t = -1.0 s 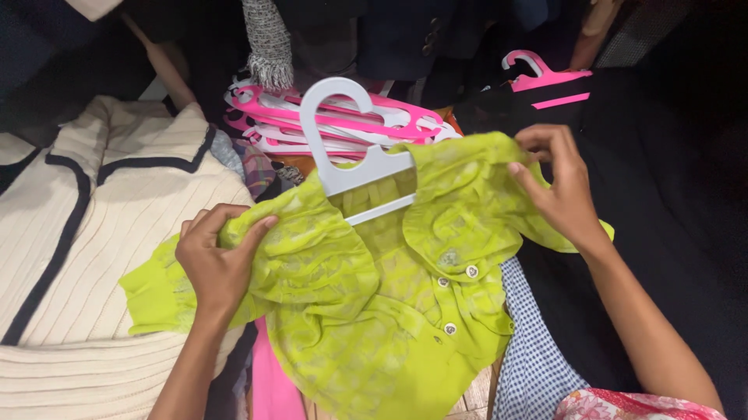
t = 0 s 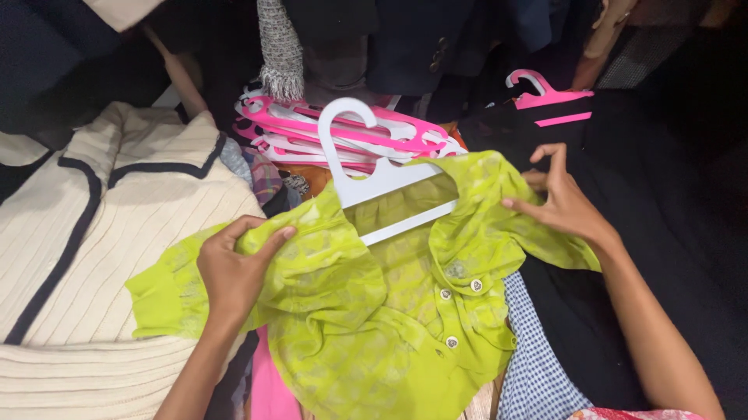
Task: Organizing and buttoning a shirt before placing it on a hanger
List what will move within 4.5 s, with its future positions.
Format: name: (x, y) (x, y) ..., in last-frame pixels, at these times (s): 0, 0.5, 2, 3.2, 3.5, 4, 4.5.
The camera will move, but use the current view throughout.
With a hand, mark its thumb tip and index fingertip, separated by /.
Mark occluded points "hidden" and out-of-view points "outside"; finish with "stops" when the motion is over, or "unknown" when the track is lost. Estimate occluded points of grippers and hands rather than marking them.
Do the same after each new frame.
lime green buttoned cardigan: (386, 286) (387, 281) (388, 255) (387, 254) (386, 249) (383, 243) (382, 240)
white plastic hanger: (388, 182) (395, 172) (389, 136) stops
left hand: (286, 237)/(271, 236) (300, 218)/(285, 208) (378, 314)/(404, 297) (418, 285)/(395, 259) (383, 287)/(382, 262) (381, 262)/(377, 259) (396, 261)/(398, 257)
right hand: (506, 203)/(530, 163) (532, 178)/(526, 162) (447, 294)/(436, 292) (431, 269)/(427, 259) (431, 258)/(421, 251) (404, 271)/(398, 255) (411, 258)/(400, 250)

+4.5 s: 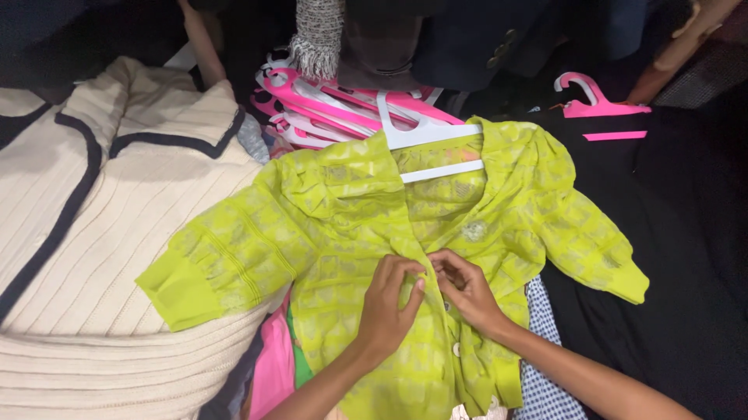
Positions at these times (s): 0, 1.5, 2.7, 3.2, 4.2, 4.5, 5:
left hand: (422, 279)/(423, 273) (427, 288)/(426, 266) (421, 284)/(421, 257) (439, 302)/(427, 288) (425, 299)/(412, 291) (432, 303)/(408, 295) (425, 292)/(403, 300)
right hand: (435, 273)/(424, 262) (431, 277)/(432, 277) (436, 269)/(429, 272) (433, 269)/(423, 235) (430, 284)/(423, 273) stops

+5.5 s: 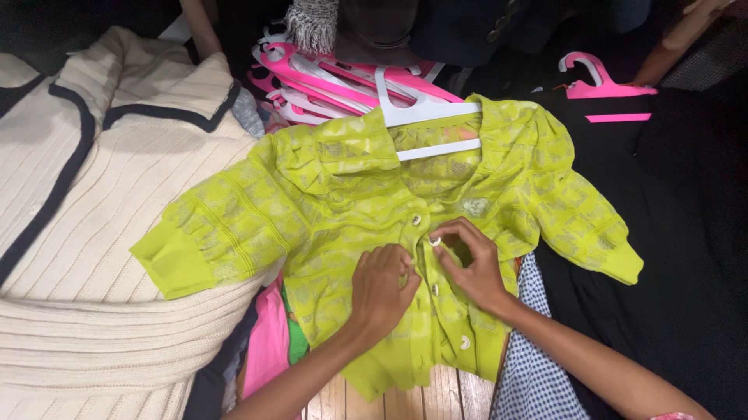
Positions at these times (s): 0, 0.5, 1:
left hand: (408, 270)/(405, 270) (404, 256)/(404, 258) (409, 254)/(414, 248)
right hand: (438, 247)/(433, 235) (424, 261)/(422, 249) (425, 259)/(428, 252)

